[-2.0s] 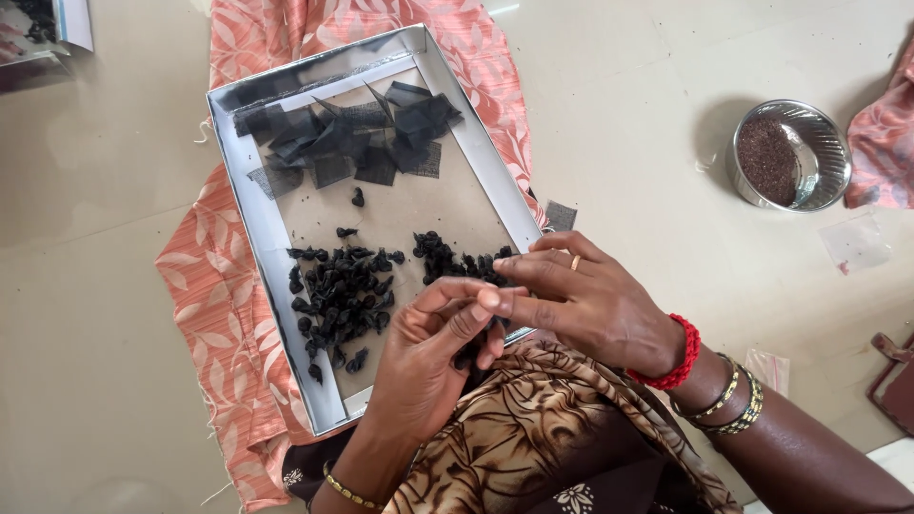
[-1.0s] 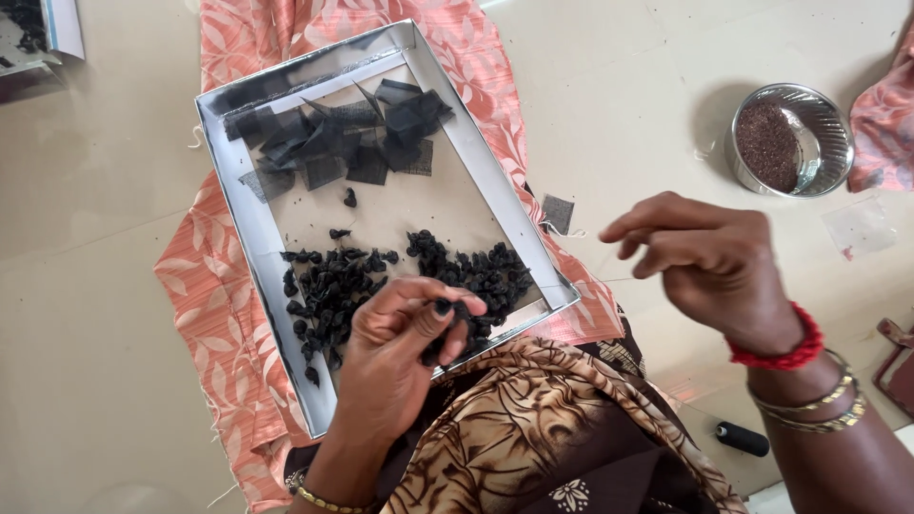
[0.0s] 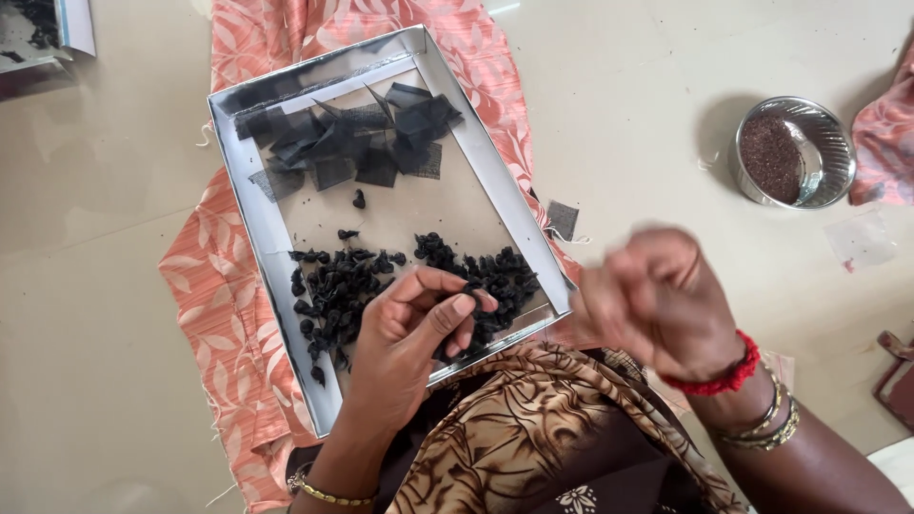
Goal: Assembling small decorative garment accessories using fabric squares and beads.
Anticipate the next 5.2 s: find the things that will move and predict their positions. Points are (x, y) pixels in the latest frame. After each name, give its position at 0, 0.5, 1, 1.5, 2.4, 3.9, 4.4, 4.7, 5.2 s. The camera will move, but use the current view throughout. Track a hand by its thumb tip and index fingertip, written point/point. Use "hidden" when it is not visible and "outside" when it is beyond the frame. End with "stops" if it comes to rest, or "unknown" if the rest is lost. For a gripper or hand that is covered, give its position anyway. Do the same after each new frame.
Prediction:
string of black fabric buds: (468, 307) (455, 302) (472, 320) (460, 299) (483, 298) (472, 348) (468, 345) (477, 347) (433, 342)
small black fabric bud: (398, 258) (398, 258) (398, 258) (398, 258) (398, 258) (398, 258) (398, 258) (407, 263) (448, 283)
left hand: (460, 298)/(463, 293) (443, 288)/(453, 277) (467, 300)/(482, 290) (448, 295)/(461, 283) (477, 294)/(495, 288) (498, 338)/(499, 347) (490, 339)/(496, 342) (499, 341)/(504, 345) (425, 290)/(444, 288)
right hand: (657, 316)/(637, 319) (508, 330)/(490, 336) (507, 272)/(483, 213) (508, 326)/(450, 310) (549, 289)/(507, 254) (598, 229)/(588, 218) (407, 269)/(395, 249) (410, 271)/(398, 256) (488, 305)/(478, 305)

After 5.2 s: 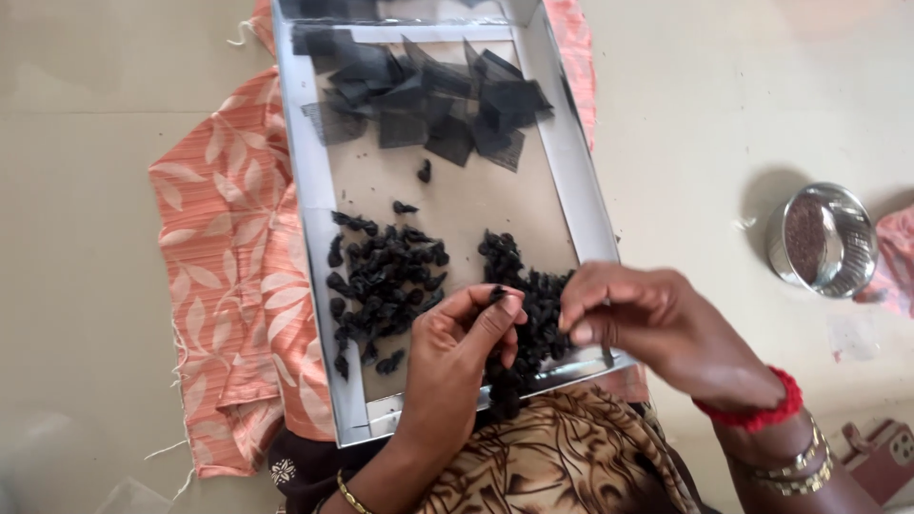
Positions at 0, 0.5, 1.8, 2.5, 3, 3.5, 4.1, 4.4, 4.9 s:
string of black fabric buds: (503, 357) (540, 347) (545, 328) (573, 329) (550, 321) (544, 330) (560, 332) (557, 325) (558, 322)
small black fabric bud: (515, 292) (569, 334) hidden hidden hidden hidden hidden hidden hidden
left hand: (508, 298)/(523, 300) (566, 341)/(570, 337) (569, 329)/(564, 332) (586, 335)/(588, 337) (579, 312)/(579, 310) (574, 336)/(576, 337) (586, 337)/(582, 345) (572, 325)/(569, 335) (575, 308)/(578, 307)
right hand: (572, 332)/(561, 328) (586, 348)/(581, 336) (602, 325)/(586, 332) (613, 335)/(578, 310) (651, 348)/(627, 342) (640, 305)/(619, 286) (616, 313)/(598, 293) (642, 342)/(630, 353) (586, 336)/(558, 278)

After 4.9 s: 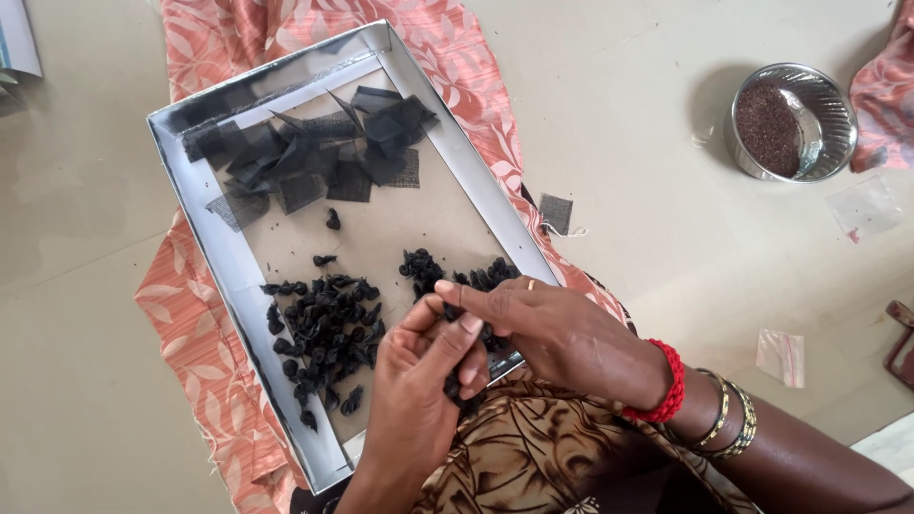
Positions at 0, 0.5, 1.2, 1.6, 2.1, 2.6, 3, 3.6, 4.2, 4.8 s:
string of black fabric buds: (454, 336) (464, 351) (455, 361) (454, 364) (467, 363) (451, 355) (431, 355) (437, 369) (423, 353) (428, 335)
thin black thread: hidden hidden hidden hidden (630, 242) hidden hidden hidden (657, 278) hidden
left hand: (465, 317)/(472, 314) (478, 329)/(490, 320) (462, 323)/(472, 312) (458, 332)/(467, 319) (472, 345)/(478, 340) (456, 337)/(472, 335) (438, 352)/(451, 344) (450, 372)/(463, 372) (426, 348)/(441, 344) (436, 327)/(450, 324)
right hand: (509, 331)/(456, 287) (527, 298)/(501, 228) (509, 345)/(447, 299) (511, 347)/(463, 345) (678, 200)/(664, 232) (511, 347)/(472, 314) (545, 289)/(516, 225) (543, 336)/(496, 236) (747, 257)/(727, 257) (516, 375)/(484, 367)

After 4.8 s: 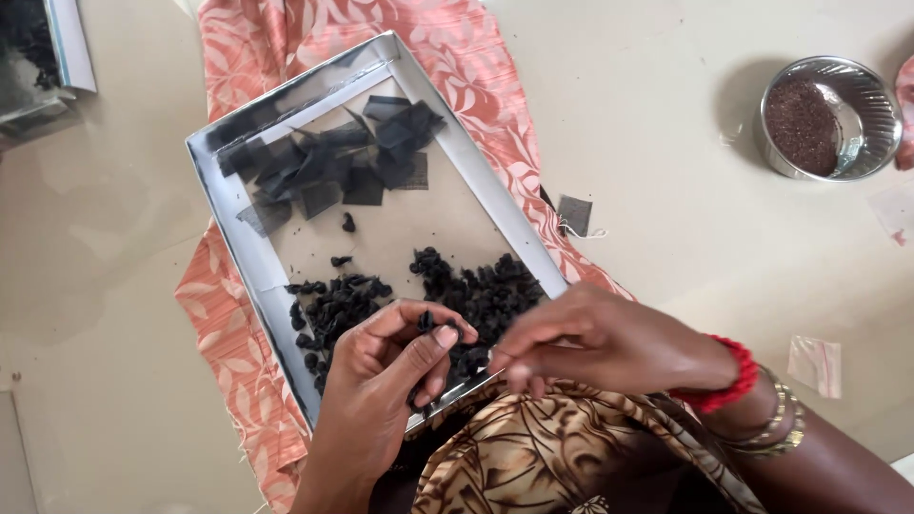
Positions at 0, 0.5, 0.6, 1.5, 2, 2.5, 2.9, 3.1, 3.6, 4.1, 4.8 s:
string of black fabric buds: (436, 336) (435, 379) (431, 382) (457, 355) (464, 347) (470, 347) (438, 365) (444, 345) (461, 361) (456, 351) (458, 354)
small black fabric bud: (348, 223) (348, 223) (348, 223) (348, 223) (348, 223) (348, 223) (348, 223) (348, 223) (348, 223) (348, 223) (313, 232)
left hand: (443, 328)/(457, 325) (449, 329)/(453, 324) (442, 330)/(448, 320) (465, 348)/(476, 338) (477, 339)/(492, 330) (480, 341)/(486, 340) (447, 325)/(452, 325) (452, 336)/(467, 319) (466, 355)/(478, 348) (490, 346)/(490, 347) (483, 355)/(490, 358)
right hand: (522, 376)/(491, 368) (493, 340)/(431, 296) (500, 341)/(434, 307) (671, 248)/(647, 257) (512, 371)/(464, 296) (534, 288)/(510, 231) (506, 349)/(439, 312) (500, 360)/(446, 344) (665, 247)/(642, 271) (663, 271)/(645, 274) (339, 230)/(319, 224)

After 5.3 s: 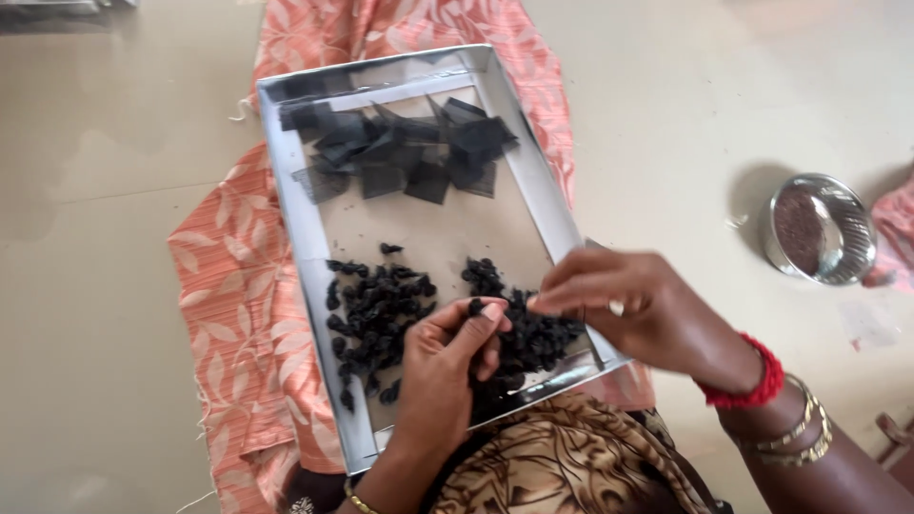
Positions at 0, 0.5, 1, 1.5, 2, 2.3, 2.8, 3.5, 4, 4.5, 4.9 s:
string of black fabric buds: (480, 328) (516, 342) (514, 340) (498, 331) (514, 336) (510, 335) (534, 342) (552, 345) (553, 348) (539, 338) (525, 338)
small black fabric bud: (466, 264) (560, 329) (552, 319) hidden hidden hidden hidden hidden hidden hidden hidden
left hand: (488, 309)/(505, 307) (550, 338)/(553, 335) (545, 333)/(546, 329) (535, 331)/(537, 327) (542, 341)/(544, 337) (541, 327)/(543, 311) (562, 348)/(565, 345) (563, 350)/(571, 342) (573, 347)/(569, 345) (565, 337)/(566, 338) (530, 320)/(538, 304)
right hand: (561, 323)/(529, 309) (574, 342)/(565, 324) (564, 330)/(575, 306) (573, 342)/(567, 301) (572, 331)/(559, 338) (576, 375)/(557, 377) (584, 299)/(570, 287) (568, 389)/(538, 389) (610, 307)/(591, 291) (600, 305)/(590, 299) (574, 371)/(543, 341)

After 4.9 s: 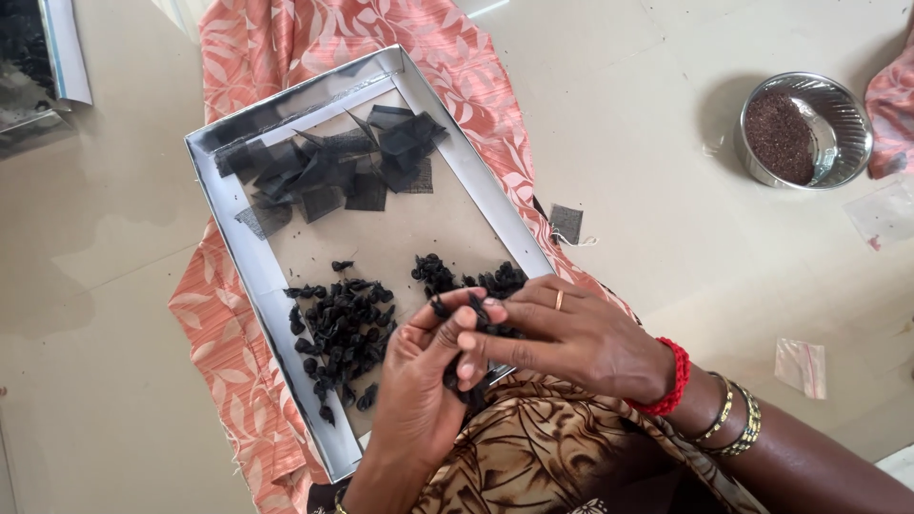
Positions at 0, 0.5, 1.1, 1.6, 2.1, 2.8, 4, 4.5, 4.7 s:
string of black fabric buds: (463, 331) (456, 335) (458, 319) (452, 340) (454, 344) (475, 340) (449, 345) (460, 365) (450, 355)
thin black thread: hidden (640, 262) hidden hidden hidden hidden hidden hidden (663, 318)
left hand: (463, 314)/(473, 294) (464, 323)/(472, 318) (480, 316)/(477, 312) (470, 321)/(474, 312) (466, 326)/(473, 317) (498, 337)/(508, 332) (452, 332)/(458, 323) (475, 365)/(476, 358) (491, 353)/(489, 351)
right hand: (520, 355)/(465, 336) (691, 228)/(674, 246) (584, 367)/(554, 357) (523, 337)/(460, 296) (584, 291)/(564, 279) (530, 365)/(494, 341) (590, 266)/(567, 281) (710, 265)/(706, 277) (708, 257)/(698, 273)

